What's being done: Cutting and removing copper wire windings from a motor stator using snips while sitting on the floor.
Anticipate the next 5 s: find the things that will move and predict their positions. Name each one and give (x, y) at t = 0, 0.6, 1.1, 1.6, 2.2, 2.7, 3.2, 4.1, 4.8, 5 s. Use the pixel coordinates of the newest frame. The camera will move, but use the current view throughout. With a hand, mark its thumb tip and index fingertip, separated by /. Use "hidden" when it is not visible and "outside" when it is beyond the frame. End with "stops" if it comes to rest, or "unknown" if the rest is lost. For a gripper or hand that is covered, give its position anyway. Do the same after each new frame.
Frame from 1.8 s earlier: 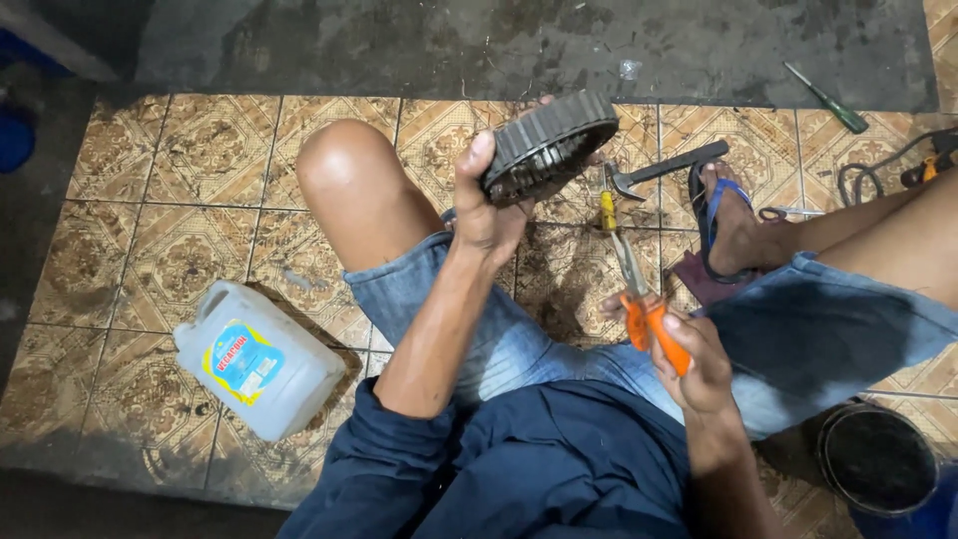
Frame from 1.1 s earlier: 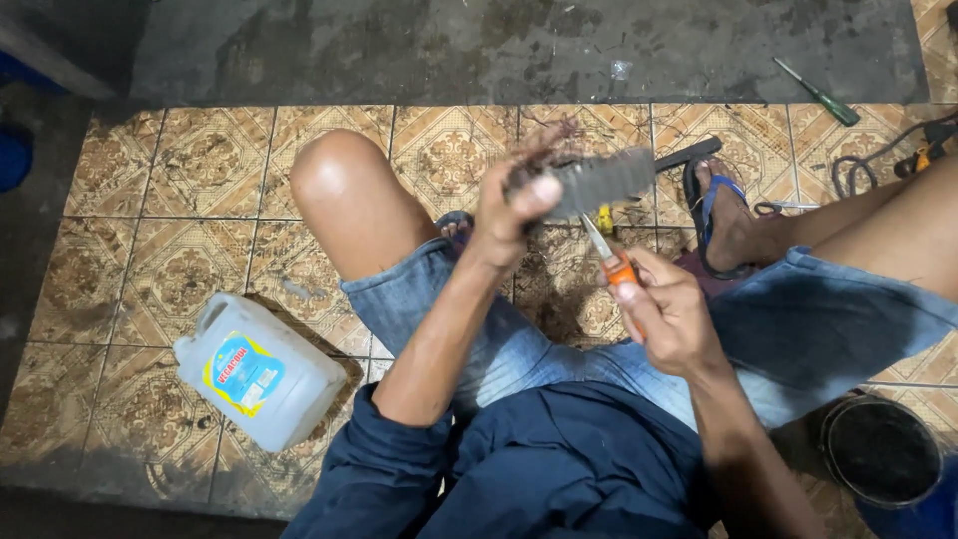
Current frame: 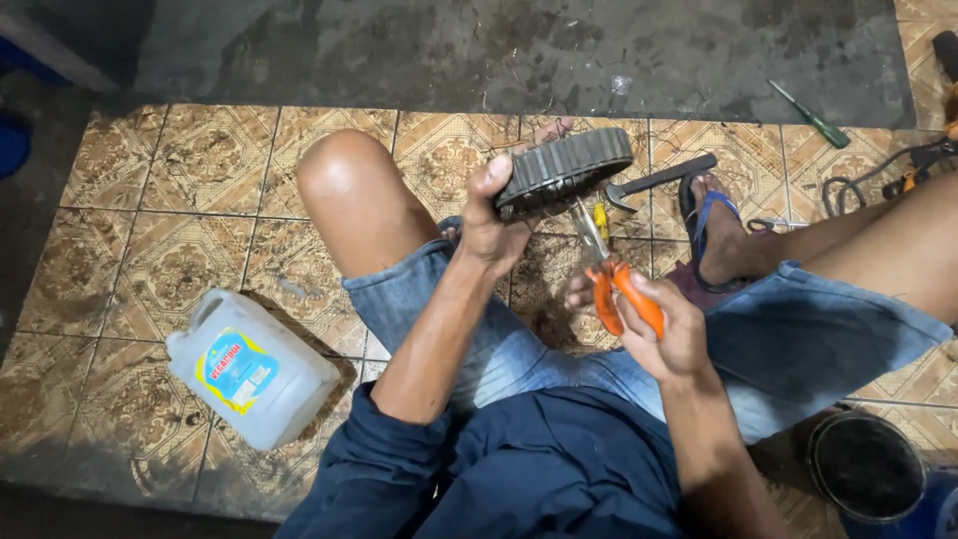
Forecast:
gray ring-shaped motor stator: (564, 172) (573, 175) (571, 176) (591, 188) (609, 197) (558, 167) (583, 192) (593, 197) (587, 186) (597, 199)
orange-handled pliers: (608, 269) (617, 277) (619, 279) (622, 286) (591, 270) (607, 301) (598, 244) (607, 255) (586, 286) (576, 274)
left hand: (497, 163)/(536, 151) (503, 160)/(546, 152) (504, 163)/(542, 150) (545, 184)/(572, 173) (585, 194)/(582, 200) (495, 153)/(542, 146) (529, 188)/(579, 151) (541, 194)/(594, 136) (531, 174)/(582, 145) (551, 185)/(586, 154)
right hand: (637, 279)/(593, 280) (636, 281)/(642, 344) (651, 297)/(605, 280) (636, 311)/(609, 281) (582, 292)/(578, 318) (641, 323)/(605, 332) (635, 252)/(661, 299) (639, 253)/(644, 294) (585, 310)/(577, 352) (570, 292)/(557, 305)

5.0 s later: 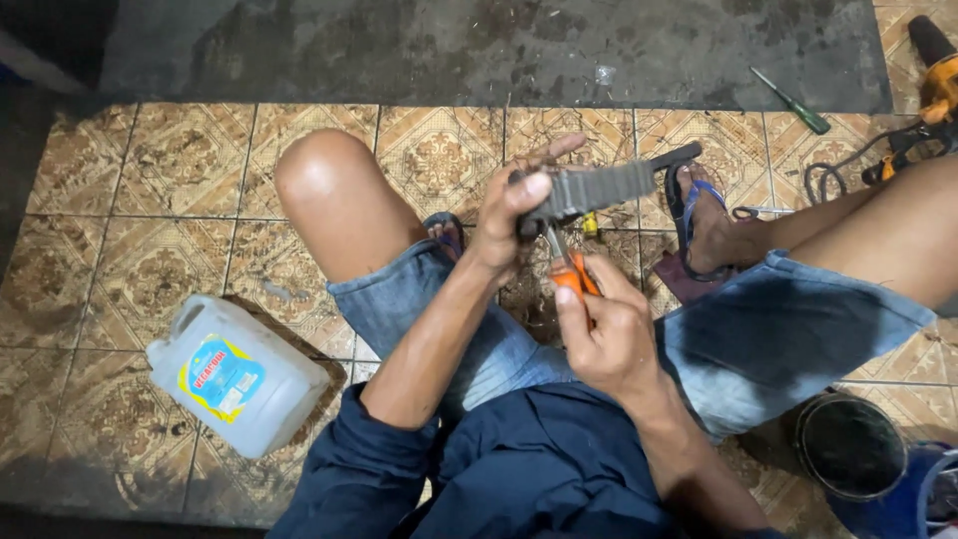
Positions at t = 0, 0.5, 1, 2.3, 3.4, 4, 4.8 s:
gray ring-shaped motor stator: (585, 193) (563, 174) (560, 171) (572, 181) (556, 195) (574, 193) (535, 174)
orange-handled pliers: (566, 269) (600, 264) (573, 289) (588, 266) (585, 266) (599, 274) (637, 327)
left hand: (539, 179)/(573, 147) (497, 162)/(566, 119) (510, 162)/(555, 137) (522, 186)/(563, 125) (491, 205)/(564, 121) (524, 208)/(574, 128) (471, 190)/(539, 104)
right hand: (560, 288)/(547, 301) (638, 285)/(645, 334) (562, 309)/(566, 335) (622, 284)/(575, 282) (631, 269)/(619, 297) (604, 301)/(583, 302) (681, 361)/(672, 405)

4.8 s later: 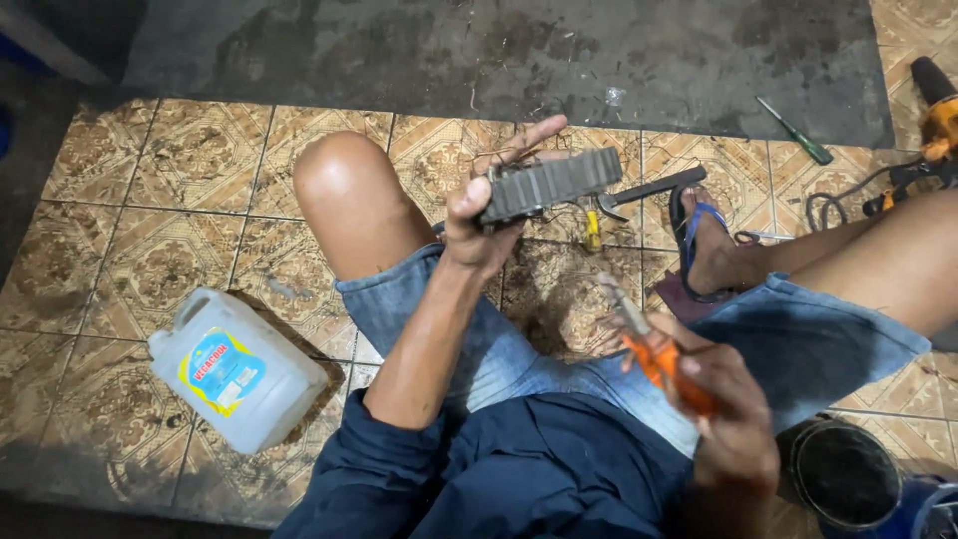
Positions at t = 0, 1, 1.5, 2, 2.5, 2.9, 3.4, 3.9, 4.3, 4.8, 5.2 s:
gray ring-shaped motor stator: (551, 184) (575, 215) (573, 196) (590, 214) (599, 219) (591, 197) (585, 206) (590, 207) (576, 200) (564, 189) (542, 154)
orange-handled pliers: (645, 338) (609, 280) (616, 292) (602, 292) (607, 303) (614, 286) (612, 264) (614, 267) (602, 313) (617, 301) (611, 285)
left hand: (488, 197)/(556, 118) (528, 242)/(579, 148) (528, 209)/(565, 136) (558, 219)/(582, 143) (583, 230)/(597, 166) (544, 181)/(593, 148) (537, 200)/(587, 151) (544, 195)/(588, 154) (535, 187)/(563, 146) (519, 180)/(559, 141) (502, 155)/(516, 122)
right hand: (688, 373)/(678, 416) (650, 266)/(637, 299) (620, 312)/(626, 374) (596, 313)/(606, 351) (601, 324)/(617, 368) (649, 301)/(596, 295) (659, 257)/(625, 287) (627, 284)/(617, 327) (602, 341)/(620, 389) (655, 327)/(661, 378) (558, 337)/(558, 325)

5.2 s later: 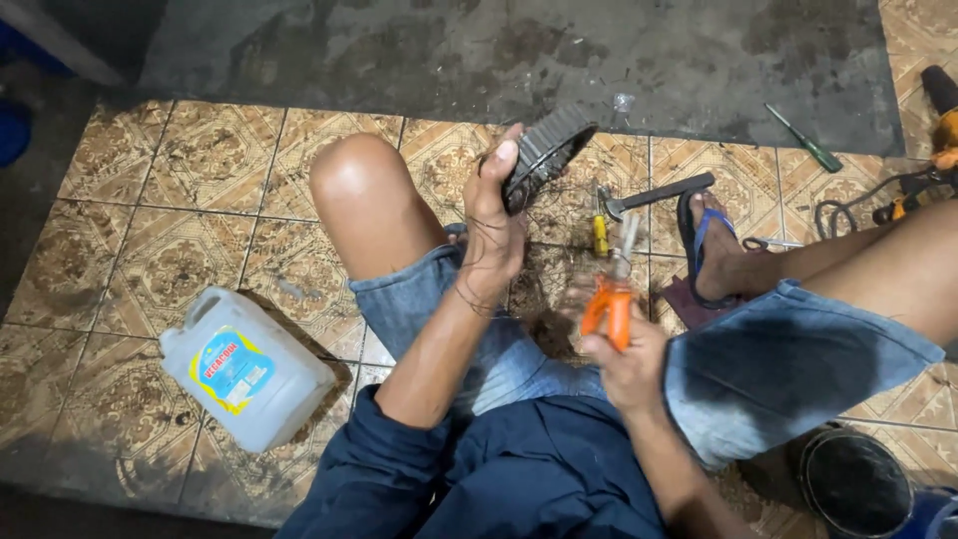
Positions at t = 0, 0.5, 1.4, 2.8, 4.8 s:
gray ring-shaped motor stator: (546, 156) (568, 180) (615, 223) (613, 246) (625, 258)
orange-handled pliers: (615, 286) (605, 204) (741, 240) hidden hidden
left hand: (507, 157)/(521, 125) (519, 161)/(551, 142) (633, 287)/(583, 159) (641, 321)/(622, 201) (587, 233)/(639, 219)
right hand: (562, 338)/(562, 326) (551, 220)/(576, 245) (764, 286)/(757, 222) (694, 295)/(703, 259) unknown

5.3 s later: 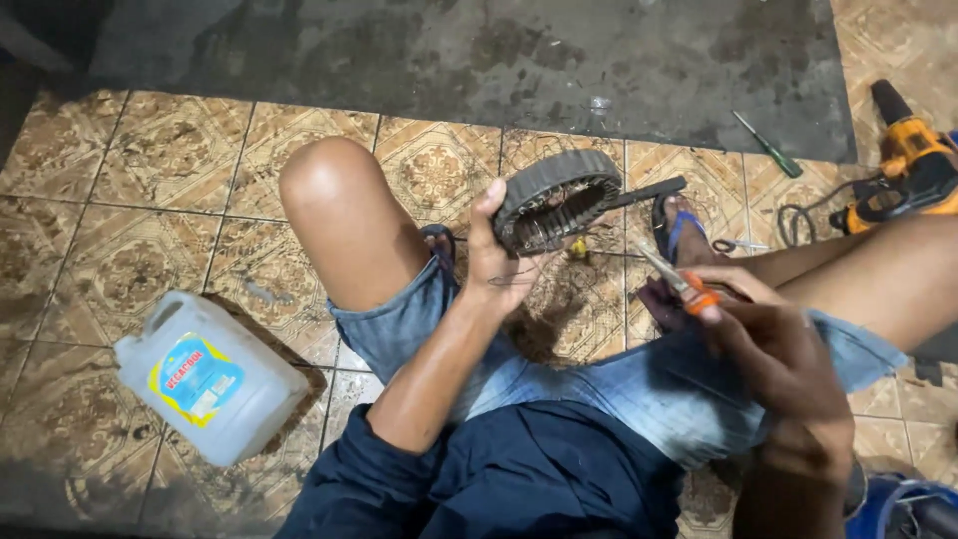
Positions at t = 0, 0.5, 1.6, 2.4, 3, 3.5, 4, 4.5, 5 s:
gray ring-shaped motor stator: (557, 202) (559, 202) (584, 220) (555, 206) (608, 247) (604, 249) (613, 252) (610, 246) (594, 270)
orange-handled pliers: (690, 292) (648, 299) (612, 264) (580, 273) (594, 259) (674, 345) (692, 290) (789, 253) (682, 74)
left hand: (499, 195)/(535, 174) (506, 193)/(550, 172) (593, 259)/(575, 178) (502, 206)/(534, 182) (602, 280)/(608, 197) (622, 302)/(580, 166) (631, 308)/(593, 189) (628, 305)/(581, 170) (547, 293)/(601, 187)
right hand: (706, 318)/(677, 323) (651, 317)/(638, 329) (604, 266)/(594, 292) (580, 289)/(579, 331) (602, 286)/(592, 323) (711, 365)/(665, 360) (743, 316)/(718, 306) (851, 257)/(787, 246) (721, 74)/(676, 101)

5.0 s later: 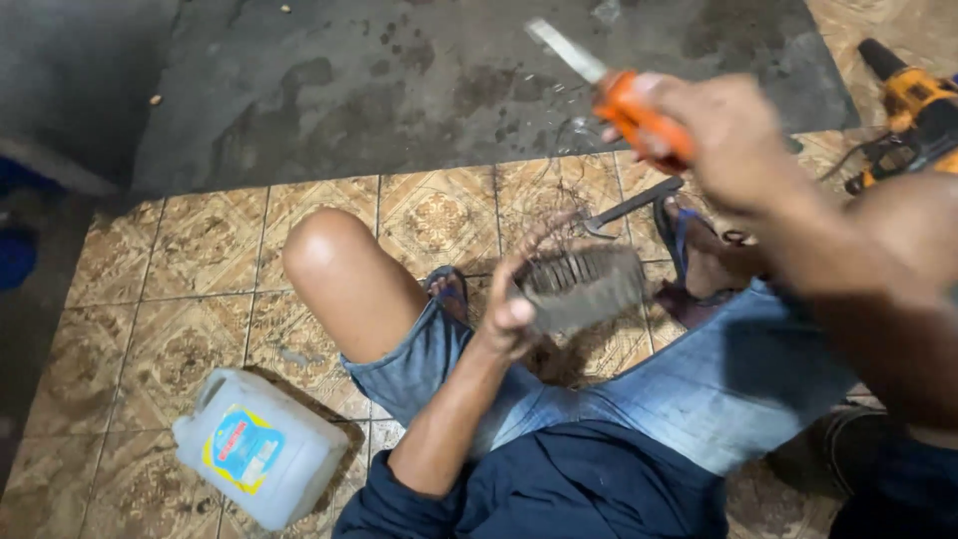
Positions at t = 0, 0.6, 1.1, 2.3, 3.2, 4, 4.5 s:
gray ring-shaped motor stator: (578, 286) (495, 232) (501, 233) (535, 241) (569, 262) (561, 259) (594, 268)
orange-handled pliers: (620, 96) (622, 292) (569, 328) (577, 318) (675, 301) (727, 276) (674, 242)
left hand: (533, 315)/(573, 208) (424, 265)/(500, 201) (427, 241)/(504, 196) (500, 262)/(514, 248) (579, 298)/(526, 196) (590, 296)/(511, 200) (618, 318)/(552, 208)
right hand: (654, 90)/(621, 119) (675, 312)/(623, 310) (585, 340)/(614, 387) (590, 329)/(574, 352) (690, 316)/(653, 313) (745, 322)/(750, 337) (740, 264)/(692, 235)

